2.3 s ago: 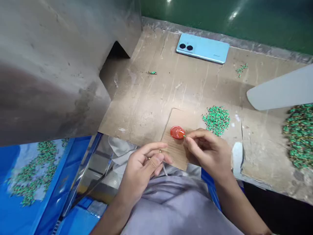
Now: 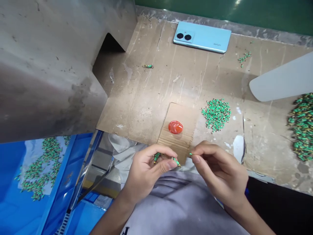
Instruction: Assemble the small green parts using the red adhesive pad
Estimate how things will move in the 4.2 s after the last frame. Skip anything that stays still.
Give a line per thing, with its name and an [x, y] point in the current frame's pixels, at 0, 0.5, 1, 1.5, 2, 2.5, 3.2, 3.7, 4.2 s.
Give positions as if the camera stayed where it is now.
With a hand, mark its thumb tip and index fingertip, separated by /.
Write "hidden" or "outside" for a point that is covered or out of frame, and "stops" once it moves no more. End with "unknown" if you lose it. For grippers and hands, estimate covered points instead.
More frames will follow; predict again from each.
small green and brass connector body: [177, 162] [178, 164] [176, 164] [176, 167] [176, 168] [173, 168] [177, 170] stops
tiny green pin: [190, 154] [180, 161] hidden hidden hidden hidden hidden hidden hidden
bunch of green and brass connector bodies: [156, 157] [158, 160] [157, 161] [157, 161] [158, 161] [156, 161] [156, 171] hidden hidden
left hand: [179, 158]/[175, 158] [179, 165]/[177, 160] [178, 166]/[177, 163] [178, 165]/[175, 166] [180, 170]/[175, 167] [175, 173]/[169, 166] [181, 177]/[182, 168] [177, 174]/[182, 171] [175, 173]/[184, 167]
right hand: [192, 155]/[191, 159] [181, 163]/[181, 166] [180, 162]/[180, 168] [178, 164]/[178, 170] [179, 165]/[178, 171] [172, 175]/[171, 167] [185, 175]/[178, 176] [182, 175]/[175, 178] [179, 170]/[178, 173]

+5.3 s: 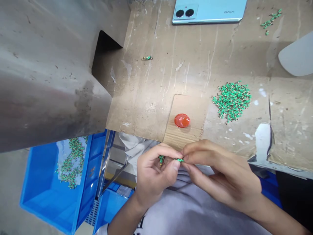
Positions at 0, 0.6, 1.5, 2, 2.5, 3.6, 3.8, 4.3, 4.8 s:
small green and brass connector body: [179, 160] [182, 160] [184, 161] [186, 162] [183, 164] [186, 160] [186, 162] [185, 167] [183, 170]
left hand: [186, 160]/[185, 162] [187, 162]/[187, 160] [195, 164]/[187, 161] [190, 165]/[191, 161] [187, 164]/[185, 169] [199, 170]/[186, 159] [199, 172]/[186, 162] [202, 185]/[183, 168] [197, 179]/[181, 170]
right hand: [186, 164]/[184, 172] [190, 164]/[186, 170] [190, 163]/[188, 168] [193, 165]/[189, 172] [190, 167]/[188, 175] [188, 162]/[189, 164] [186, 161]/[188, 164] [187, 168]/[189, 172] [188, 170]/[189, 175]

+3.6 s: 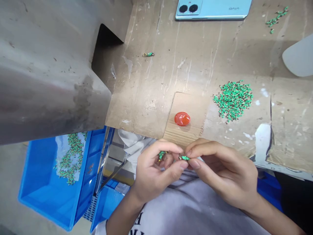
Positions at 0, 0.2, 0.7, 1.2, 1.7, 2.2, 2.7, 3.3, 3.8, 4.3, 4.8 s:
small green and brass connector body: [184, 158] [185, 160] [184, 165] [181, 167] [268, 126] hidden hidden hidden hidden hidden hidden
small green and brass connector body: hidden hidden hidden hidden hidden [162, 135] [177, 147] [179, 155] hidden hidden hidden
tiny green pin: hidden hidden hidden hidden hidden hidden hidden [240, 113] [213, 138] [200, 145] [188, 152]
bunch of green and brass connector bodies: [161, 155] [162, 156] [162, 158] [161, 160] [162, 150] [162, 142] hidden hidden [178, 158] [175, 158] [170, 154]
left hand: [197, 168]/[185, 157] [197, 170]/[184, 160] [200, 183]/[182, 166] [195, 177]/[180, 168] [167, 139]/[161, 135] [170, 139]/[164, 132] [183, 142]/[181, 148] [178, 145]/[179, 156] [194, 154]/[198, 161] [193, 155]/[192, 164] [188, 151]/[186, 159]
right hand: [186, 160]/[187, 162] [185, 159]/[187, 162] [186, 166]/[188, 170] [186, 168]/[187, 173] [277, 128]/[271, 131] outside [244, 115]/[236, 116] [241, 116]/[239, 119] [218, 140]/[210, 141] [194, 156]/[189, 158] [191, 153]/[189, 157]

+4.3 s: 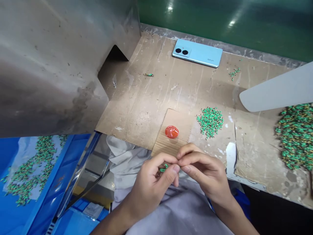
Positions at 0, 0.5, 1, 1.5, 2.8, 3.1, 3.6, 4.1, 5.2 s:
small green and brass connector body: hidden hidden hidden [166, 158] [164, 161] [165, 164] [170, 162] stops
tiny green pin: [186, 156] [176, 162] [192, 139] [180, 135] [180, 135] [180, 159] [178, 160] [177, 158] [178, 136]
bunch of green and brass connector bodies: [163, 168] [160, 164] [157, 158] hidden [151, 162] [149, 160] [153, 159] stops
left hand: [180, 165]/[178, 174] [176, 161]/[174, 169] [164, 154]/[172, 156] [167, 156]/[168, 156] [173, 163]/[168, 162] [175, 166]/[166, 161] [172, 162]/[171, 161] [175, 161]/[174, 158] [174, 162]/[171, 160]
right hand: [181, 165]/[177, 167] [178, 163]/[177, 167] [191, 142]/[191, 144] [180, 137]/[180, 140] [181, 138]/[181, 141] [180, 158]/[179, 161] [180, 160]/[180, 165] [177, 157]/[178, 163] [179, 138]/[178, 141]

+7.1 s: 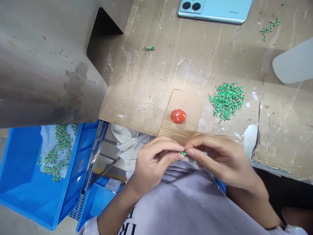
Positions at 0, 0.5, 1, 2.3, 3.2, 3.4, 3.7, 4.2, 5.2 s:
bunch of green and brass connector bodies: hidden hidden hidden hidden hidden [162, 148] [165, 141] [162, 147] [165, 152]
left hand: [189, 155]/[187, 152] [190, 156]/[188, 156] [193, 161]/[186, 157] [186, 166]/[187, 160] [173, 152]/[179, 154] [179, 151]/[182, 152] [171, 142]/[176, 134] [169, 145]/[170, 137] [192, 163]/[181, 159]
right hand: [186, 149]/[186, 157] [186, 153]/[186, 159] [184, 159]/[185, 161] [192, 162]/[186, 171] [185, 159]/[180, 162] [188, 158]/[182, 157] outside [234, 125]/[230, 126] [192, 158]/[184, 163]

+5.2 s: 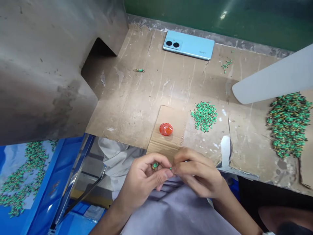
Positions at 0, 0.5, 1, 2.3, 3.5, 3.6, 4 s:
bunch of green and brass connector bodies: [155, 166] [153, 161] hidden [144, 152] hidden hidden [164, 163]
tiny green pin: [171, 168] [172, 164] hidden [173, 134] [185, 137] [189, 139] [173, 163]
left hand: [179, 174]/[170, 172] [175, 164]/[173, 165] [171, 162]/[173, 164] [148, 149]/[148, 148] [165, 159]/[177, 157] [165, 160]/[175, 158] [169, 165]/[168, 162]
right hand: [179, 169]/[172, 176] [174, 164]/[176, 167] [175, 159]/[174, 164] [175, 134]/[174, 138] [189, 140]/[189, 145] [192, 142]/[191, 146] [174, 162]/[175, 170]

